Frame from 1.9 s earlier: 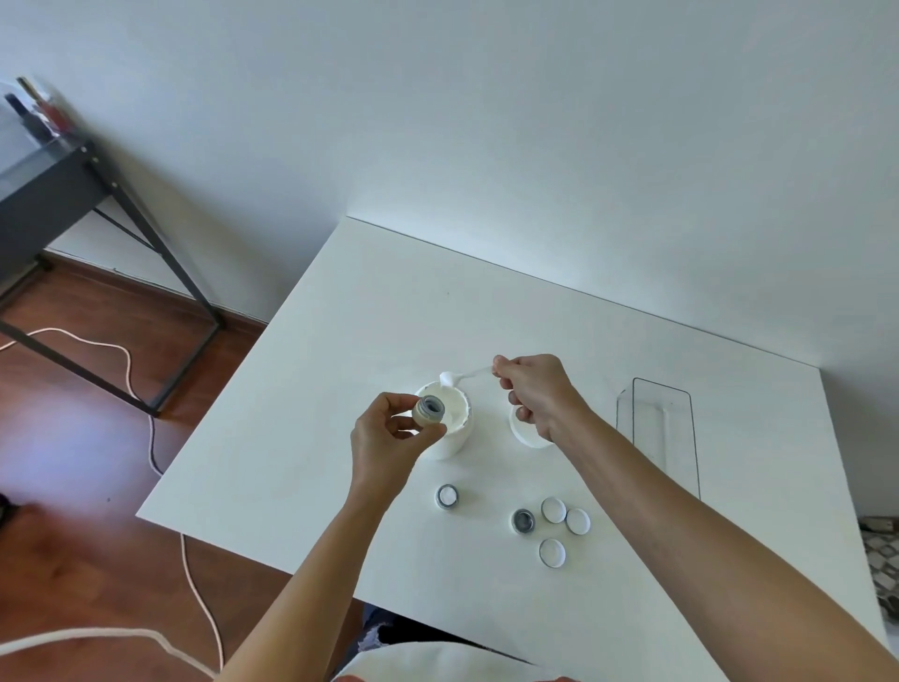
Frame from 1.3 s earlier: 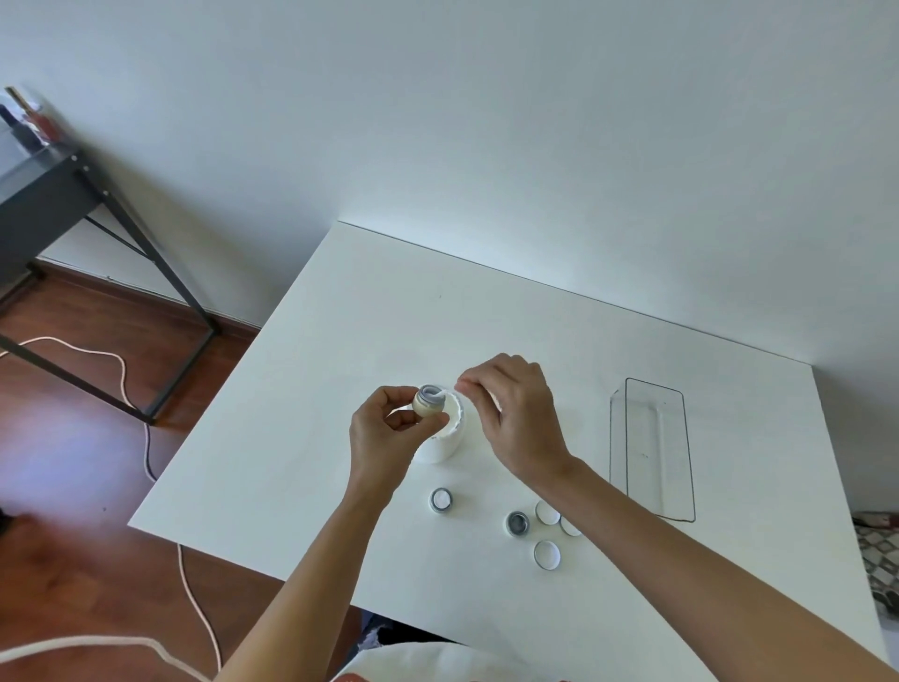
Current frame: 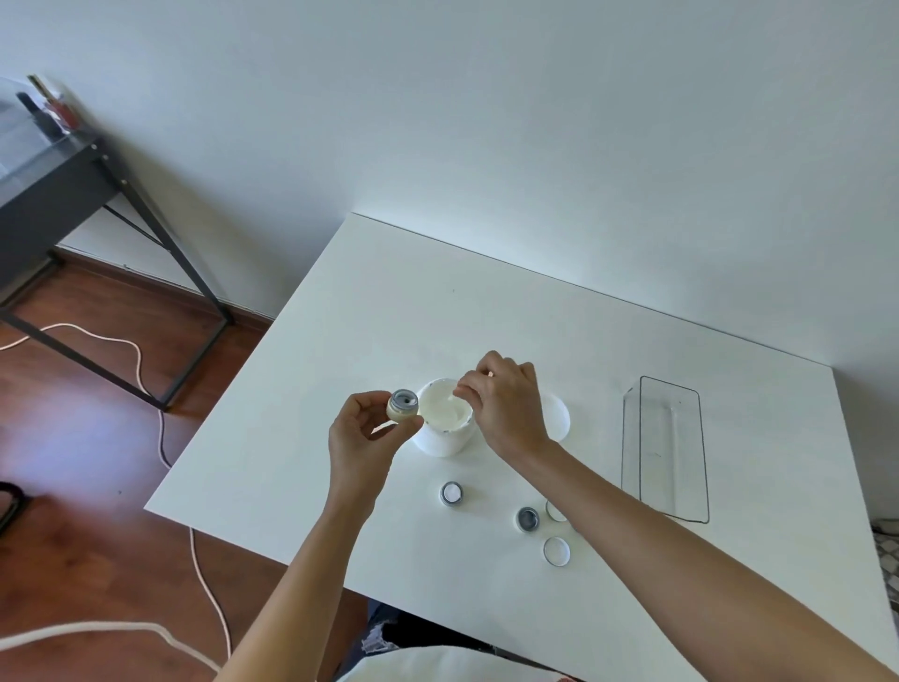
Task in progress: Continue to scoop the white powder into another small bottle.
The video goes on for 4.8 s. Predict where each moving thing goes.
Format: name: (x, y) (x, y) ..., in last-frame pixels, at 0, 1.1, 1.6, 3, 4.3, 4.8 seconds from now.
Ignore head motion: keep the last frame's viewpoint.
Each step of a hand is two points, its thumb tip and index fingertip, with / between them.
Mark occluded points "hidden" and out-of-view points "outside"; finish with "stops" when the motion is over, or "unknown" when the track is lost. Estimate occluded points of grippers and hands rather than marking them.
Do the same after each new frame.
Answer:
small glass bottle: (403, 405) (427, 408) (416, 401) (411, 392) (422, 400) (410, 398)
left hand: (417, 424)/(393, 404) (437, 428)/(420, 404) (430, 417)/(410, 399) (427, 409)/(409, 387) (432, 414)/(425, 394) (421, 413)/(415, 396)
right hand: (462, 384)/(465, 391) (496, 366)/(492, 390) (452, 392)/(454, 397) (468, 379)/(473, 391) (472, 362)/(472, 375) (467, 391)/(470, 399)

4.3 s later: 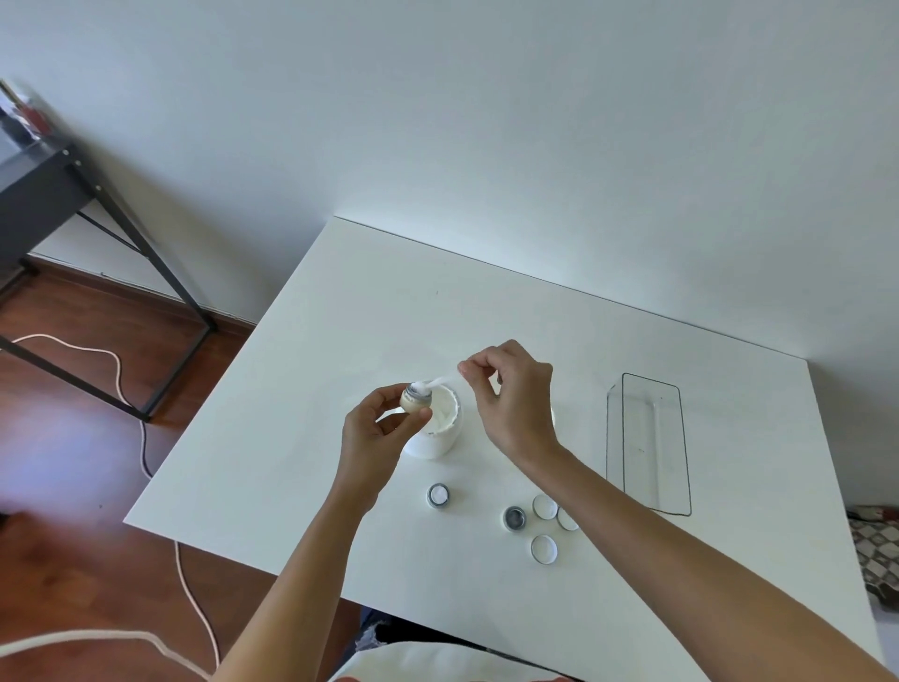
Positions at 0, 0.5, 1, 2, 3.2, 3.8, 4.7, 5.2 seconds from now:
small glass bottle: (416, 398) (403, 397) (398, 395) (401, 403) (407, 398) (397, 394) (400, 400) (420, 397)
small translucent plastic spoon: (441, 380) (431, 396) (460, 384) (468, 396) (436, 392) (445, 399) (468, 398) (454, 380)
left hand: (425, 412)/(418, 392) (414, 411)/(408, 395) (411, 408)/(407, 392) (414, 422)/(402, 396) (413, 410)/(414, 394) (408, 404)/(405, 389) (413, 417)/(404, 393) (433, 415)/(426, 389)
right hand: (465, 360)/(465, 374) (460, 389)/(463, 398) (484, 371)/(484, 382) (494, 379)/(498, 405) (465, 383)/(467, 393) (456, 392)/(464, 401) (496, 386)/(493, 410) (487, 365)/(482, 385)

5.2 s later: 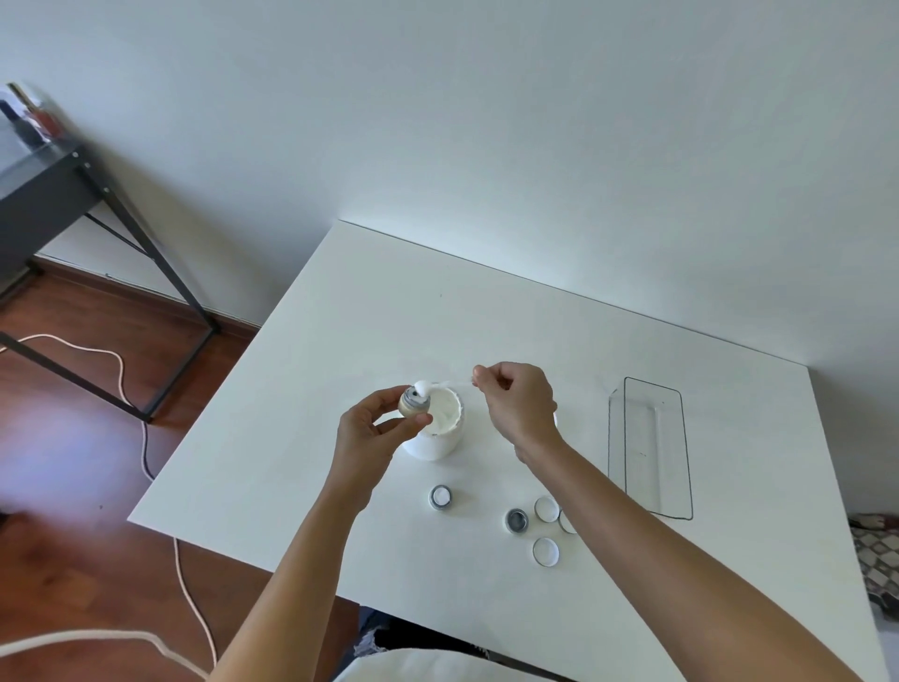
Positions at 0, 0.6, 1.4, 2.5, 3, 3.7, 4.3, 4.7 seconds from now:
small glass bottle: (413, 402) (404, 395) (391, 398) (406, 410) (408, 407) (405, 399) stops
small translucent plastic spoon: (447, 384) (432, 390) (441, 406) (443, 394) (450, 379) (428, 394) (453, 381) (446, 382)
left hand: (427, 420)/(419, 393) (414, 405)/(416, 391) (400, 415)/(395, 390) (416, 432)/(408, 401) (418, 426)/(413, 401) (417, 413)/(407, 397) (420, 416)/(410, 387) (416, 409)/(409, 388)
right hand: (480, 368)/(475, 389) (458, 386)/(456, 389) (447, 388)/(454, 397) (470, 382)/(467, 400) (487, 360)/(485, 379) (452, 383)/(455, 394) (491, 363)/(489, 389) (483, 364)/(480, 388)

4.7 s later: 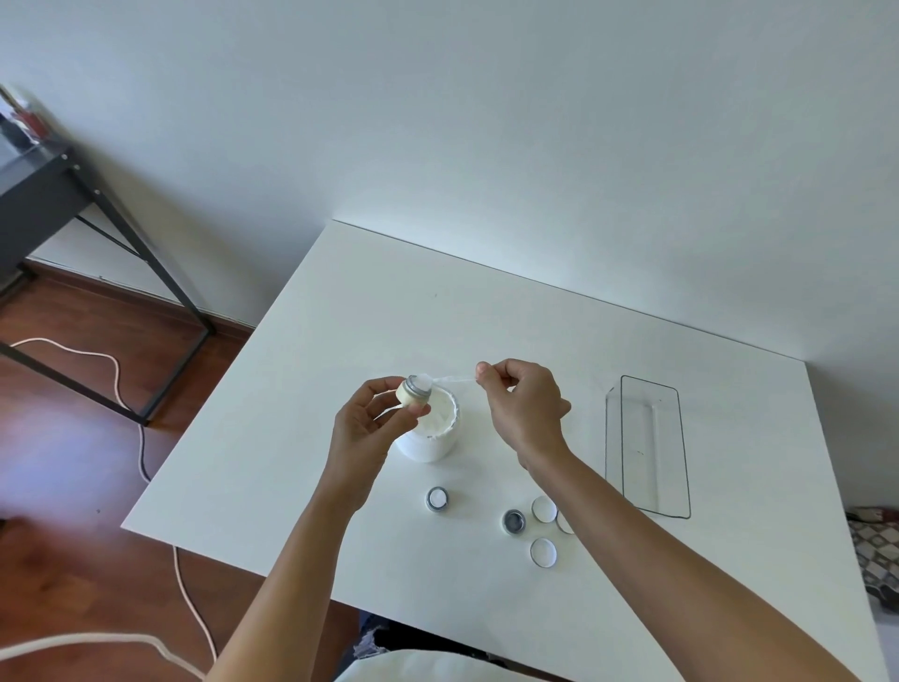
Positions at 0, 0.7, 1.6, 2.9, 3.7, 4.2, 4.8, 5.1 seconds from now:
small glass bottle: (413, 392) (407, 393) (398, 405) (418, 394) (418, 398) (420, 398) (414, 402) (411, 402)
small translucent plastic spoon: (449, 380) (456, 365) (473, 395) (447, 383) (462, 378) (455, 380) stops
left hand: (420, 406)/(413, 385) (394, 398)/(413, 387) (412, 424)/(402, 401) (413, 398)/(433, 400) (427, 414)/(421, 388) (423, 409)/(427, 386) (398, 390)/(432, 401) (390, 390)/(428, 402)
right hand: (487, 362)/(484, 385) (498, 352)/(493, 373) (504, 384)/(502, 408) (475, 370)/(471, 378) (500, 360)/(500, 389) (493, 360)/(492, 386) stops

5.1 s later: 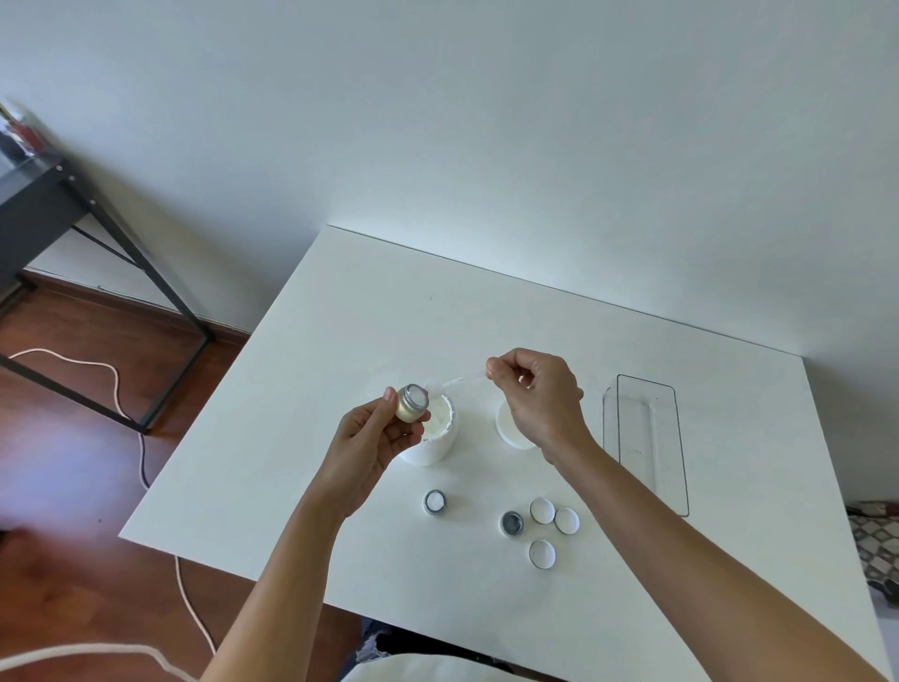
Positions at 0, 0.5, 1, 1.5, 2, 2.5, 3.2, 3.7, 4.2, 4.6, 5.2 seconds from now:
small glass bottle: (412, 402) (413, 396) (416, 394) (424, 388) (423, 385) (419, 384) (426, 388) (428, 400) (425, 410) (425, 406) (423, 395)
small translucent plastic spoon: (455, 381) (454, 386) (459, 378) (454, 376) (453, 378) (468, 365) (463, 385) (460, 384) (458, 390) (466, 390) (461, 395)
left hand: (391, 390)/(428, 402) (417, 402)/(419, 385) (422, 413)/(412, 386) (414, 396)/(427, 385) (407, 394)/(424, 385) (404, 395)/(416, 376) (414, 404)/(423, 376) (414, 407)/(429, 381) (405, 397)/(439, 407) (410, 402)/(430, 385) (425, 415)/(416, 383)
right hand: (491, 358)/(491, 379) (493, 365)/(491, 388) (492, 367)/(490, 389) (489, 373)/(478, 375) (488, 378)/(481, 379) (510, 364)/(498, 371) (498, 382)/(489, 392) (497, 375)/(486, 386) (493, 371)/(482, 383) (507, 376)/(495, 387) (497, 385)/(486, 396)

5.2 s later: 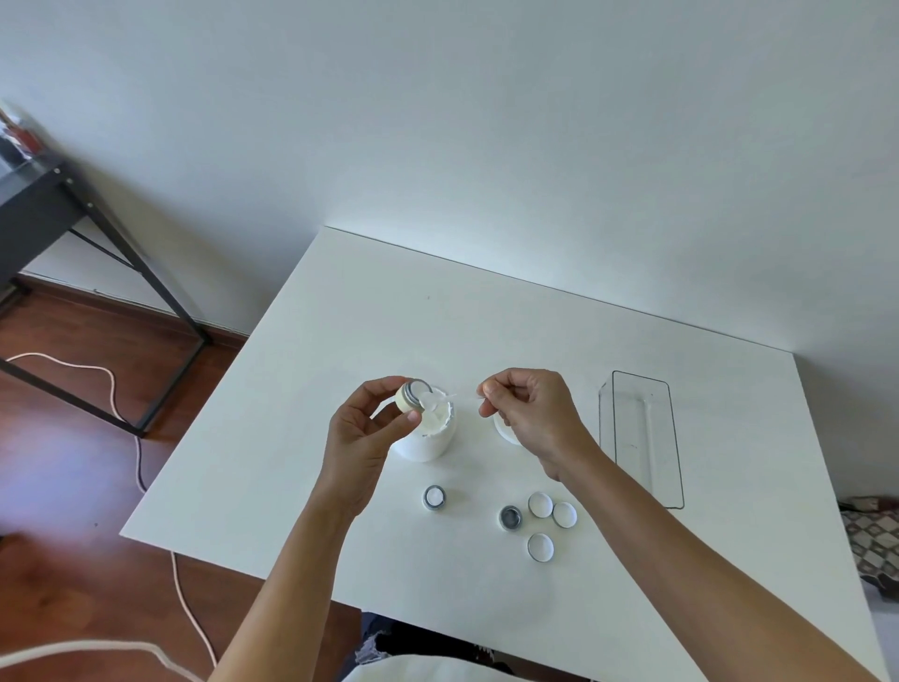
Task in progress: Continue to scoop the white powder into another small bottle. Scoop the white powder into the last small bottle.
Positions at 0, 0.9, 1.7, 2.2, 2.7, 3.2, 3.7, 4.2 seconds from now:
small glass bottle: (413, 397) (408, 483) (411, 446) (387, 453) stops
small glass bottle: (508, 518) (508, 518) (508, 518) (508, 518) (508, 518) (535, 519) (613, 538) (626, 525)
small translucent plastic spoon: (454, 397) (451, 394) (498, 385) (491, 385) (484, 420) (512, 438) (528, 454) (537, 478)
left hand: (418, 417)/(409, 385) (416, 504)/(409, 473) (417, 465)/(400, 427) (396, 471)/(371, 420) (449, 504)/(438, 461) (500, 522)/(492, 500) (512, 555)/(501, 526) (507, 543)/(492, 515)
right hand: (490, 386)/(478, 397) (487, 392)/(473, 396) (537, 386)/(529, 391) (521, 407)/(515, 401) (513, 429)/(512, 427) (543, 436)/(543, 440) (534, 436)/(534, 444) (549, 459)/(557, 476)

